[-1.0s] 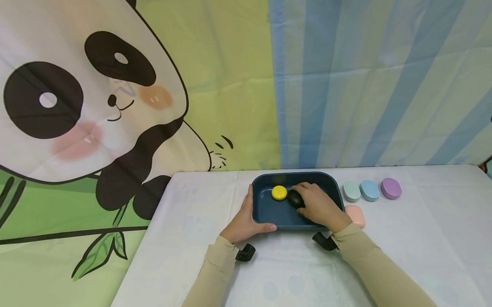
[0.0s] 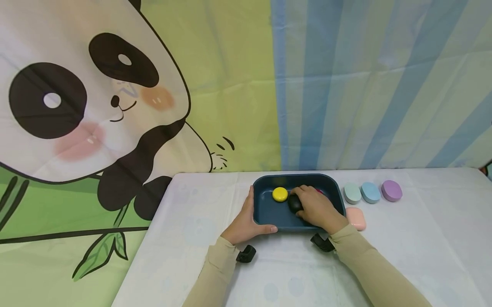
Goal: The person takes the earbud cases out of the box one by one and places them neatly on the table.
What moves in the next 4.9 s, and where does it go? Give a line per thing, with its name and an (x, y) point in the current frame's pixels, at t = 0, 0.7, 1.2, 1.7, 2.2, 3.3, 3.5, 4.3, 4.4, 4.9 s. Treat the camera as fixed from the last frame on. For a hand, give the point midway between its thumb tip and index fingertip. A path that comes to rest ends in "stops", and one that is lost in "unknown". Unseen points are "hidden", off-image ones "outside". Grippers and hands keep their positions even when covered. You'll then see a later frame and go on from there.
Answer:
black oval earbud case: (295, 203) (300, 202) (309, 201) (321, 202) (336, 203) (369, 209) (373, 211) (375, 217) stops
right hand: (292, 204) (296, 203) (305, 201) (317, 203) (334, 204) (368, 212) (371, 214) (374, 218) (374, 218) (371, 214)

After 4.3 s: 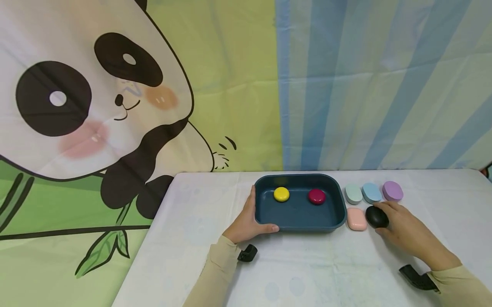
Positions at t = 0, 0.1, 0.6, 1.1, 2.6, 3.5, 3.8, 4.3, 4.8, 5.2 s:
yellow round earbud case: (281, 194) (281, 194) (281, 194) (281, 194) (281, 194) (280, 198) (281, 201) (284, 206) (286, 204) (290, 202)
right hand: (375, 218) (375, 218) (372, 214) (351, 202) (284, 200) (280, 205) (279, 206) (280, 208) (282, 207) (285, 205)

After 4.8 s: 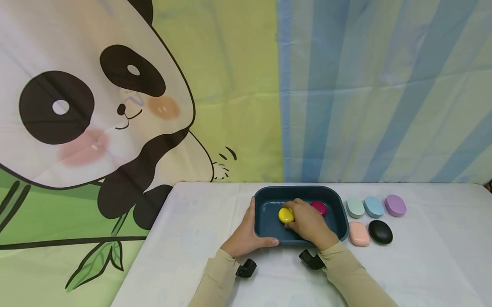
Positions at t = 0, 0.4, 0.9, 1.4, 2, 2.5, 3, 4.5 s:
yellow round earbud case: (286, 215) (290, 213) (308, 214) (334, 213) (361, 215) (391, 220) (406, 227) (403, 231)
right hand: (282, 218) (285, 216) (302, 217) (327, 215) (355, 217) (386, 223) (404, 230) (385, 215)

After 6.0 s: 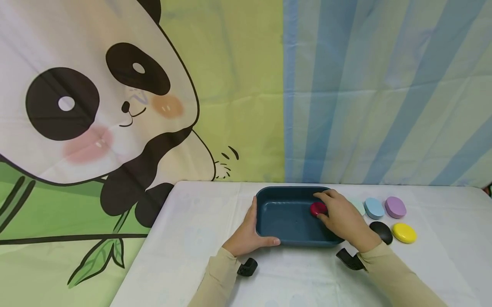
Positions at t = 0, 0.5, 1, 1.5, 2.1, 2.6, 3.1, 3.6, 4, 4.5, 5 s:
crimson round earbud case: (318, 209) (315, 209) (314, 209) (313, 211) (312, 208) (318, 206) (335, 206) (352, 214) (361, 226) (367, 238) (365, 252)
right hand: (314, 206) (312, 208) (314, 209) (313, 211) (310, 210) (315, 209) (332, 209) (348, 219) (359, 231) (364, 247) (363, 260)

